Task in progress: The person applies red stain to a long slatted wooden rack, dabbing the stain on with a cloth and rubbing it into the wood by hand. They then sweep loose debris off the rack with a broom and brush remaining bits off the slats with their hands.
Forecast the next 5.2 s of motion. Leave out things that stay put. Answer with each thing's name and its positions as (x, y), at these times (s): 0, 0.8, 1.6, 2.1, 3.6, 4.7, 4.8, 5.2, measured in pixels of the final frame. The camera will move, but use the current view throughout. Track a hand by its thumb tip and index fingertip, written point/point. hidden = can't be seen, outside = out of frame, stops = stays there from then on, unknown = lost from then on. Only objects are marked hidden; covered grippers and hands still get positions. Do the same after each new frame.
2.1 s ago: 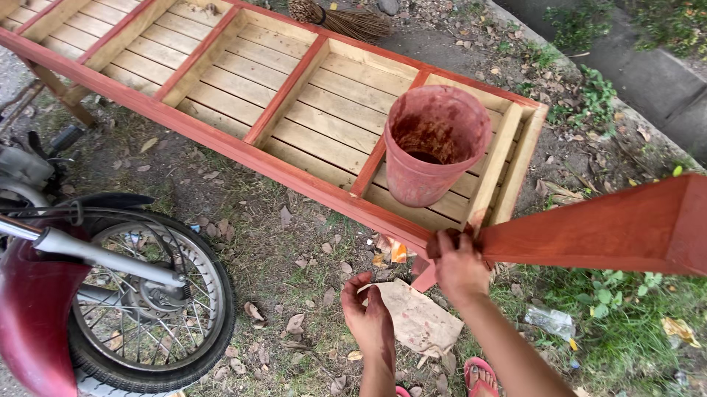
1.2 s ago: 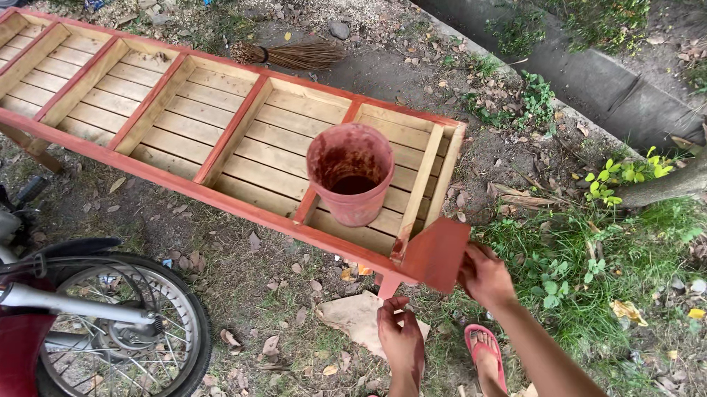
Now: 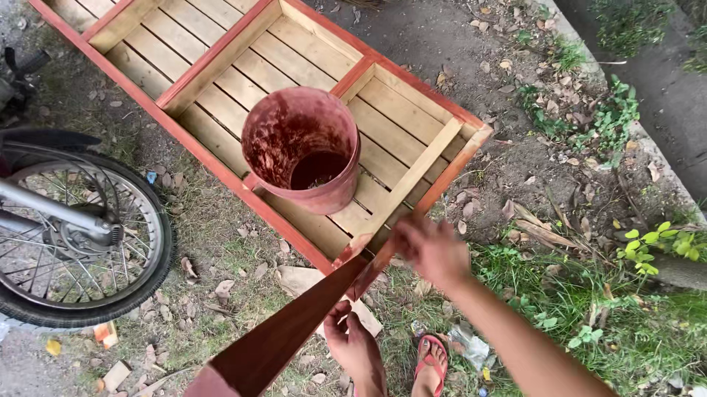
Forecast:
red-stained cloth: (407, 235) (360, 331) (398, 277) (458, 184) (470, 163) (480, 184) (475, 178) (442, 137)
left hand: (350, 315)/(344, 305) (299, 349)/(292, 347) (332, 327)/(327, 322) (391, 294)/(386, 289) (416, 217)/(412, 209) (430, 203)/(426, 196) (431, 211)/(427, 202) (433, 209)/(430, 201)
right hand: (422, 259)/(401, 224) (374, 336)/(350, 311) (413, 294)/(387, 267) (460, 188)/(445, 167) (473, 166)/(460, 147) (487, 199)/(480, 164) (486, 191)/(479, 163) (457, 139)/(439, 122)

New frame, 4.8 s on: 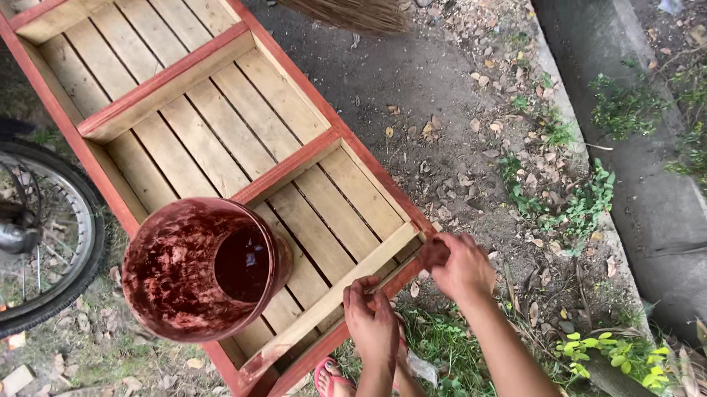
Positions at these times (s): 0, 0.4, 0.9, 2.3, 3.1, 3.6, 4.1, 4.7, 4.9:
red-stained cloth: (433, 255) (407, 209) (450, 235) (410, 195) (343, 299) (332, 314) (407, 237) (434, 206) (356, 283)
left hand: (375, 295)/(374, 283) (378, 292)/(377, 282) (368, 294)/(365, 281) (364, 286)/(361, 276) (315, 373)/(309, 366) (335, 361)/(330, 354) (331, 346)/(323, 339) (321, 341)/(316, 333) (320, 343)/(314, 337)
right hand: (441, 272)/(441, 239) (422, 214)/(408, 192) (465, 246)/(445, 217) (419, 203)/(401, 182) (348, 309)/(332, 287) (333, 325)/(321, 304) (415, 252)/(407, 218) (441, 223)/(433, 194) (364, 299)/(350, 268)

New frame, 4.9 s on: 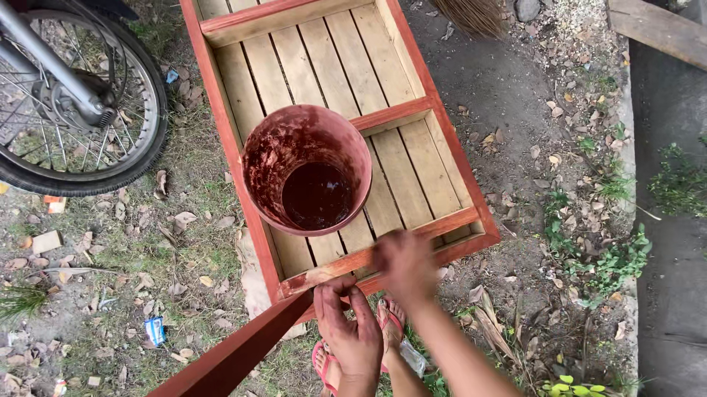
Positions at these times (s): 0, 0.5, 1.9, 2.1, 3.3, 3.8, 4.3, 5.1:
pink plastic stain bucket: (306, 170) (306, 170) (364, 145) (407, 141) stops
red-stained cloth: (386, 254) (504, 217) (504, 205) (492, 149) (403, 151) (368, 238) (309, 266) (326, 270)
left hand: (351, 288)/(349, 280) (376, 263)/(372, 254) (375, 207)/(344, 214) (403, 200)/(374, 204) (366, 248)/(363, 250) (364, 300)/(359, 301) (359, 302)/(352, 303) (344, 318)/(340, 316)
right hand: (388, 271)/(386, 237) (504, 226)/(507, 199) (501, 215)/(502, 177) (486, 164)/(479, 117) (417, 143)/(396, 142) (354, 242)/(346, 229) (293, 275)/(287, 262) (316, 270)/(311, 267)

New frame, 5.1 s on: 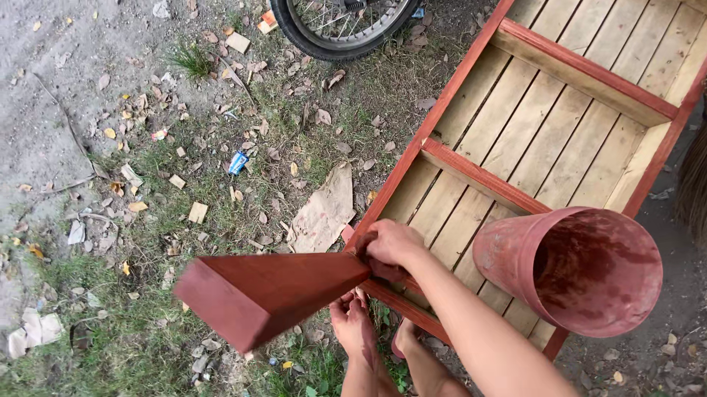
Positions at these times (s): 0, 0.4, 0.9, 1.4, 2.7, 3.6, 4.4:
red-stained cloth: (377, 256) (371, 260) (382, 292) (365, 277) (397, 293) (555, 310) (588, 223)
left hand: (351, 295)/(349, 291) (337, 301)/(334, 291) (349, 277)/(321, 264) (337, 271)/(320, 242) (334, 291)/(335, 280) (472, 261)/(449, 231) (467, 231)/(458, 226)
right hand: (372, 249)/(369, 242) (378, 269)/(368, 248) (385, 282)/(388, 271) (370, 262)/(377, 253) (390, 306)/(409, 284) (554, 311)/(582, 298) (598, 215)/(624, 211)

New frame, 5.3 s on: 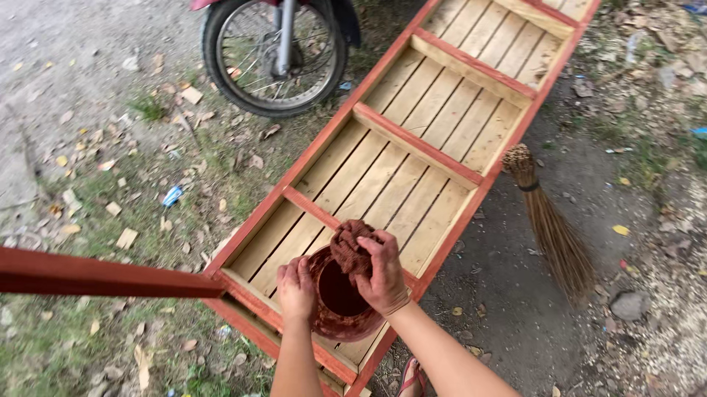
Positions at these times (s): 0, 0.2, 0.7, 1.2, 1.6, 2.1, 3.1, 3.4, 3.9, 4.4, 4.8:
pink plastic stain bucket: (344, 296) (346, 294) (354, 290) (344, 270) (316, 258) (323, 276) (331, 276) (336, 270) (342, 265) (342, 269) (340, 274)
red-stained cloth: (351, 247) (353, 248) (361, 250) (397, 182) (356, 184) (296, 200) (305, 199) (312, 197) (324, 187) (314, 186) (336, 173)
left hand: (302, 260)/(305, 257) (308, 256)/(311, 254) (321, 257)/(322, 257) (299, 277)/(303, 278) (274, 286)/(278, 293) (291, 240)/(289, 255) (298, 233)/(293, 246) (304, 226)/(301, 243) (304, 223)/(302, 236) (302, 224)/(301, 239) (301, 228)/(298, 244)
right hand: (357, 266)/(361, 239) (359, 264)/(360, 239) (370, 265)/(366, 239) (402, 158)/(380, 167) (351, 190)/(341, 161) (298, 199)/(290, 198) (316, 188)/(297, 200) (321, 192)/(305, 196) (322, 182)/(315, 176) (309, 192)/(313, 193) (327, 173)/(329, 168)

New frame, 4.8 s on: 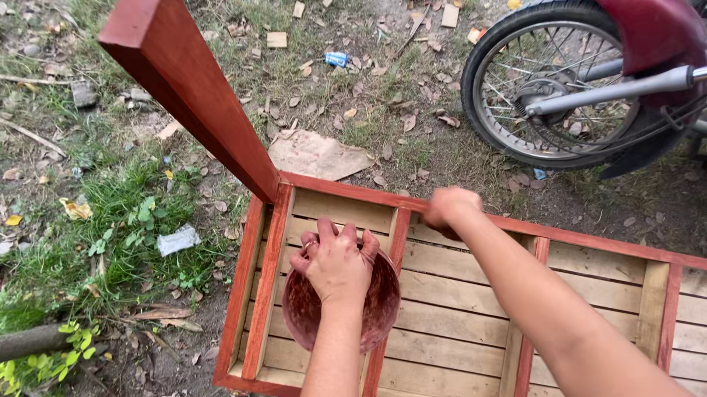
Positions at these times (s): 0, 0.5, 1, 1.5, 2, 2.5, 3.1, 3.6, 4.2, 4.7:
pink plastic stain bucket: (341, 300) (341, 300) (341, 299) (336, 282) (389, 342) outside (661, 389) (659, 388) (659, 388) hidden
red-stained cloth: (441, 225) (365, 200) (540, 242) (389, 269) (374, 272) hidden hidden hidden hidden hidden
left hand: (370, 238)/(352, 239) (361, 237)/(345, 236) (363, 232)/(346, 236) (302, 236)/(297, 214) (329, 262)/(329, 230) (493, 302)/(494, 265) (525, 321)/(509, 295) outside/(478, 372) outside outside
right hand: (437, 217)/(443, 213) (377, 210)/(366, 187) (539, 237)/(549, 222) (399, 265)/(403, 240) (372, 284)/(386, 260) outside/(650, 393) outside outside outside outside

